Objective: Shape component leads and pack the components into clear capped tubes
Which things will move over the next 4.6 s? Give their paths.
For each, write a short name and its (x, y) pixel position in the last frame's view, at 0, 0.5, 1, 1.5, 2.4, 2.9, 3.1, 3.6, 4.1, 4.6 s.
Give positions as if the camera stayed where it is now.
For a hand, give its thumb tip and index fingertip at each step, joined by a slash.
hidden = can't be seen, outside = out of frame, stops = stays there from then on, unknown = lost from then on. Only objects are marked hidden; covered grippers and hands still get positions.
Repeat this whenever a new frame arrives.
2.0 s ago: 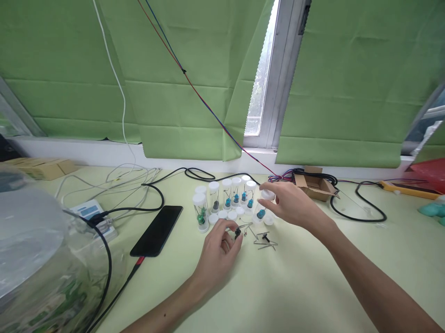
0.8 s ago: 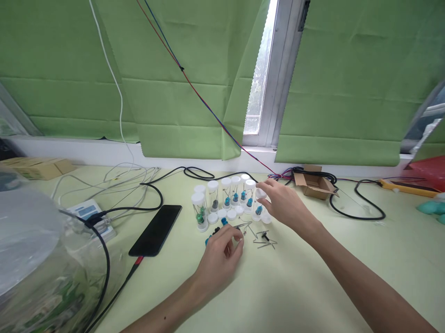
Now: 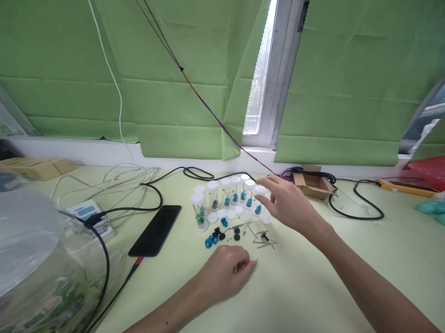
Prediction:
left hand: (253, 261)/(245, 276) (252, 265)/(242, 281) (254, 265)/(252, 281) (250, 270)/(250, 285) (251, 271)/(248, 284) (250, 270)/(246, 283) (250, 270)/(247, 283) (254, 270)/(246, 284) (235, 239)/(241, 237) (237, 238)/(244, 242)
right hand: (259, 195)/(256, 188) (257, 218)/(255, 221) (283, 207)/(283, 207) (266, 221)/(271, 216) (265, 223)/(270, 224) (261, 227)/(268, 228) (260, 228)/(268, 230) (261, 225)/(269, 227) (267, 221)/(274, 231) (260, 233)/(263, 243)

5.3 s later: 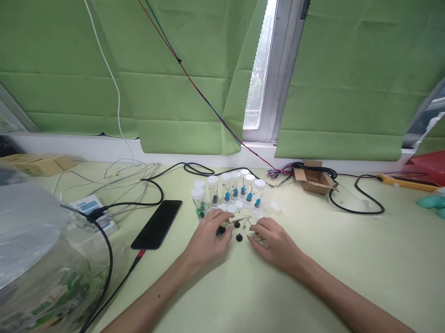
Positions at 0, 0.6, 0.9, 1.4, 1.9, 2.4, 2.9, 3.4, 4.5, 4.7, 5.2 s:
small blue component: hidden hidden hidden (217, 237) (235, 242) (237, 242) (235, 234) (236, 235) (233, 232) stops
thin metal lead pin: hidden hidden hidden hidden hidden hidden hidden hidden (249, 221) (251, 219) (243, 233)
left hand: (231, 226)/(237, 219) (221, 233)/(218, 229) (220, 233)/(219, 231) (221, 238)/(222, 237) (235, 243)/(240, 247) (235, 244)/(242, 242) (234, 234)/(240, 230) (236, 236)/(242, 233) (236, 234)/(240, 235) (235, 233)/(240, 231) (234, 230)/(240, 228)
right hand: (252, 237)/(249, 234) (245, 246)/(236, 242) (246, 244)/(238, 242) (248, 240)/(242, 245) (248, 240)/(244, 247) (251, 235)/(243, 230) (252, 230)/(243, 230) (251, 229)/(247, 234) (255, 220)/(251, 227) (260, 219)/(255, 223) (255, 231)/(252, 236)

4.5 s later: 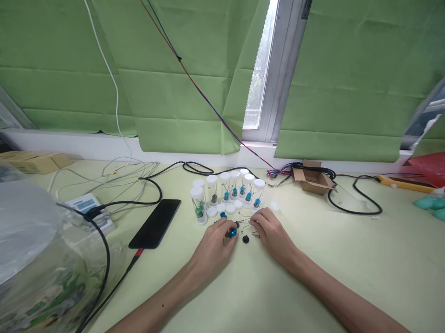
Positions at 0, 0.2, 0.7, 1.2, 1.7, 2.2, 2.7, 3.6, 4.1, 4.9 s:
small blue component: (232, 232) (231, 231) (230, 229) (231, 232) (231, 231) (231, 231) (238, 240) (247, 247) (239, 233) (223, 214)
thin metal lead pin: (248, 221) (250, 219) (242, 233) (241, 233) (240, 231) (243, 230) (245, 232) (247, 237) (245, 225) (226, 205)
left hand: (235, 234)/(239, 235) (234, 232)/(239, 231) (233, 230)/(239, 227) (234, 233)/(242, 232) (233, 232)/(241, 230) (234, 231)/(241, 229) (239, 241)/(247, 243) (251, 252)/(257, 249) (244, 236)/(245, 233) (231, 215)/(228, 212)
right hand: (254, 220)/(250, 226) (259, 219)/(254, 223) (254, 231)/(251, 236) (252, 230)/(250, 237) (254, 228)/(251, 236) (255, 227)/(252, 234) (254, 228)/(250, 235) (253, 234)/(243, 232) (259, 226)/(255, 215) (245, 238)/(240, 233)

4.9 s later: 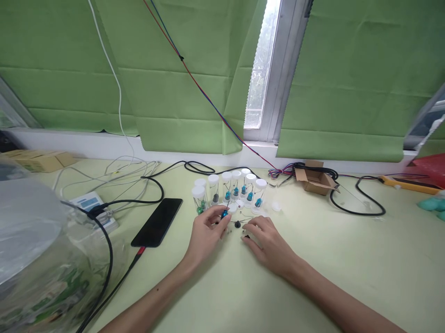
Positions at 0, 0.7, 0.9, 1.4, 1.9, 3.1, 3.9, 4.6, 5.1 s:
small blue component: (225, 214) (224, 213) (224, 214) (227, 215) (227, 216) (240, 227) (244, 231) (246, 234) (245, 236)
thin metal lead pin: (228, 204) (226, 204) (226, 204) (228, 206) (229, 207) (241, 216) (246, 218) (247, 221) (246, 223)
left hand: (232, 214)/(230, 211) (233, 214)/(232, 207) (233, 215)/(233, 209) (235, 218)/(235, 213) (235, 218)/(235, 213) (248, 231)/(249, 225) (250, 234)/(253, 229) (254, 239)/(254, 235) (255, 238)/(253, 236)
right hand: (247, 238)/(242, 232) (241, 241)/(231, 237) (242, 240)/(234, 239) (238, 243)/(233, 243) (235, 247)/(231, 252) (253, 227)/(247, 231) (255, 226)/(254, 234) (252, 229)/(251, 241) (252, 231)/(252, 244)

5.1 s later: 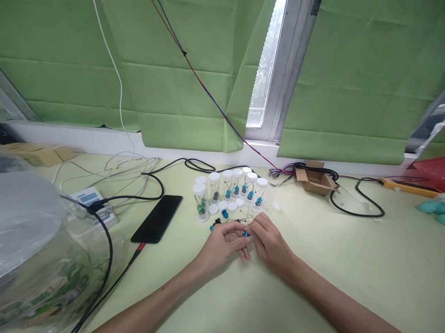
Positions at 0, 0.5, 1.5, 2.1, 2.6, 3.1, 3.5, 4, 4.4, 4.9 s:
small blue component: (245, 234) (246, 233) (240, 232) (236, 229) stops
thin metal lead pin: (247, 221) (247, 221) (241, 217) (238, 216) stops
thin metal lead pin: hidden hidden hidden hidden hidden hidden hidden (252, 213) (244, 224) (244, 225)
left hand: (256, 237)/(254, 234) (255, 236)/(255, 234) (245, 219)/(246, 230) (240, 218)/(242, 227) (239, 219)/(241, 226) stops
right hand: (253, 229)/(252, 242) (253, 227)/(252, 241) (262, 220)/(257, 228) (260, 218)/(256, 223) (256, 223)/(255, 228) (258, 223)/(258, 227) (261, 224)/(259, 228) (257, 217)/(255, 224) (252, 227)/(247, 233) (251, 229)/(245, 235)

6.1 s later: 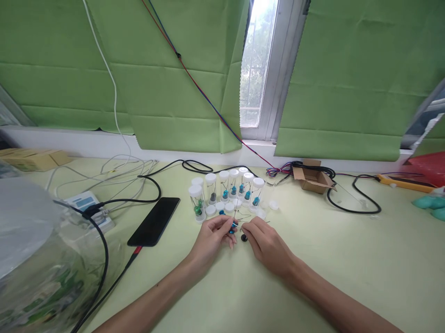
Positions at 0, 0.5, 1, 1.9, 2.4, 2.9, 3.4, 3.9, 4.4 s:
left hand: (236, 218)/(238, 225) (236, 218)/(239, 224) (236, 218)/(237, 223) (237, 225)/(238, 216) (235, 225)/(238, 218) (237, 226)/(239, 221) (239, 227)/(243, 221) (242, 229)/(241, 228) (242, 229)/(243, 226)
right hand: (248, 230)/(240, 234) (249, 231)/(241, 232) (249, 233)/(241, 233) (250, 231)/(243, 232) (251, 230)/(244, 229) (252, 224)/(248, 224) (251, 223)/(249, 223) stops

